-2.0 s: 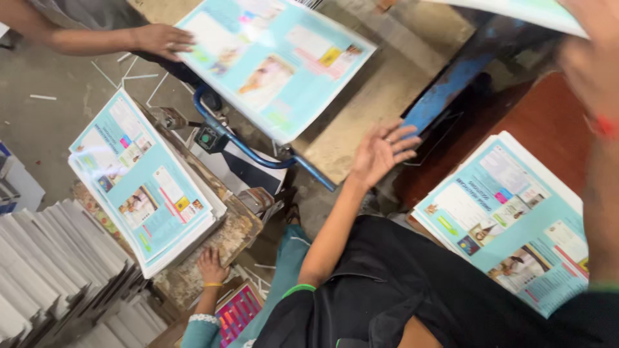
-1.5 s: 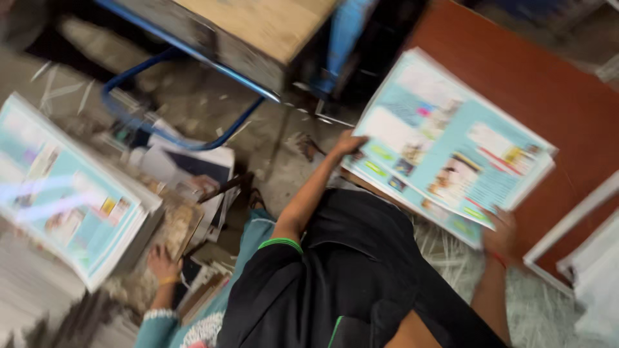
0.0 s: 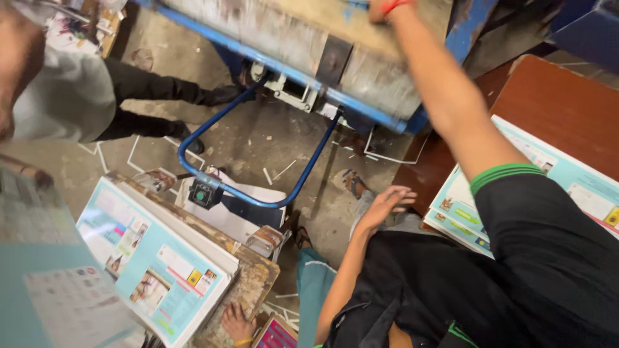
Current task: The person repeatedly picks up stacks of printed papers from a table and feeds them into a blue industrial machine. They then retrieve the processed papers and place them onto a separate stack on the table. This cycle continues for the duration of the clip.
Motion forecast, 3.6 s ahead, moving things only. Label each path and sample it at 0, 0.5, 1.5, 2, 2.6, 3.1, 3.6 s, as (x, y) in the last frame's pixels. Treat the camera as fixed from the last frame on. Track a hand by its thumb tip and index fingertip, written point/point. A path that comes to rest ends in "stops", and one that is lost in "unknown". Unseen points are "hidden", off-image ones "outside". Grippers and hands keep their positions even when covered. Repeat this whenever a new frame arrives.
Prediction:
light blue printed sheet: hidden (511, 113) (592, 228) (534, 218) (534, 218) (534, 218) hidden
light blue printed sheet: (53, 276) (53, 276) hidden hidden outside (465, 133) (511, 189)
left hand: (401, 191)/(409, 188) (370, 156)/(400, 142) (428, 197)/(409, 177) (392, 207)/(378, 190) (380, 202)/(385, 189) (320, 159)/(337, 141) (424, 186)/(416, 175)

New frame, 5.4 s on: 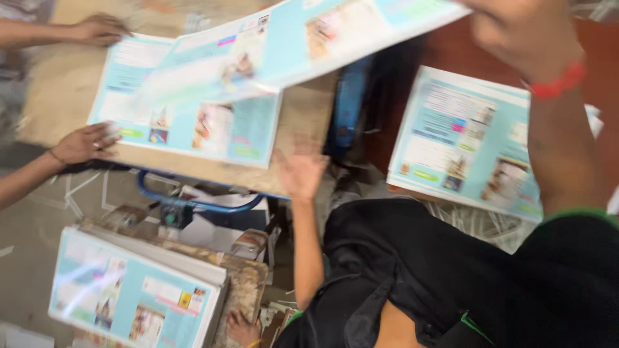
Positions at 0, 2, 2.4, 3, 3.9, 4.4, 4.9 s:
light blue printed sheet: (290, 43) (490, 142) (490, 142) hidden hidden hidden hidden
light blue printed sheet: (184, 121) (210, 17) (344, 71) (533, 147) (489, 145) stops
light blue printed sheet: (131, 290) (131, 290) (131, 290) (131, 290) (171, 123) (197, 15) (342, 30)
left hand: (276, 152)/(297, 138) (364, 180)/(369, 177) (304, 163)/(313, 150) (417, 118)/(414, 115) (367, 162)/(363, 156) (349, 174)/(359, 165) (286, 143)/(314, 121)
right hand: (521, 28)/(499, 21) (277, 27)/(261, 16) (494, 34)/(469, 27) (529, 198)/(531, 185) (509, 94)/(518, 83) (255, 9)/(248, 9) (517, 58)/(500, 59)

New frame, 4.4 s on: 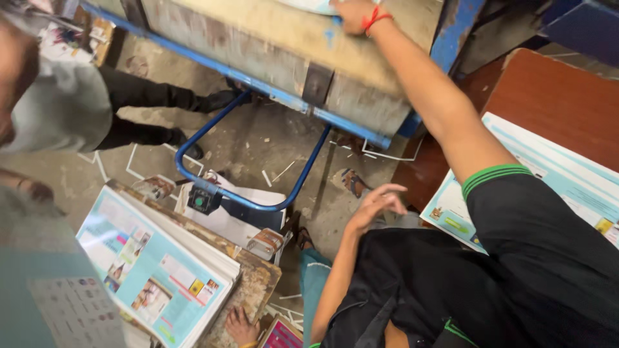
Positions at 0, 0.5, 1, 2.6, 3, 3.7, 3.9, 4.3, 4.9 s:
light blue printed sheet: (309, 5) (489, 62) (595, 231) (558, 198) (558, 198) hidden hidden hidden hidden
light blue printed sheet: (53, 280) (53, 280) (53, 280) (267, 20) (365, 85) (543, 202) (549, 207) stops
left hand: (392, 195)/(403, 189) (341, 149)/(375, 135) (448, 175)/(447, 166) (394, 198)/(405, 201) (353, 161)/(382, 150) (434, 182)/(424, 175) (452, 190)/(428, 173) (417, 189)/(413, 184) (385, 202)/(396, 204)
right hand: (341, 12)/(334, 10) (614, 131)/(596, 127) (561, 278)/(553, 268) (343, 42)/(338, 32) unknown

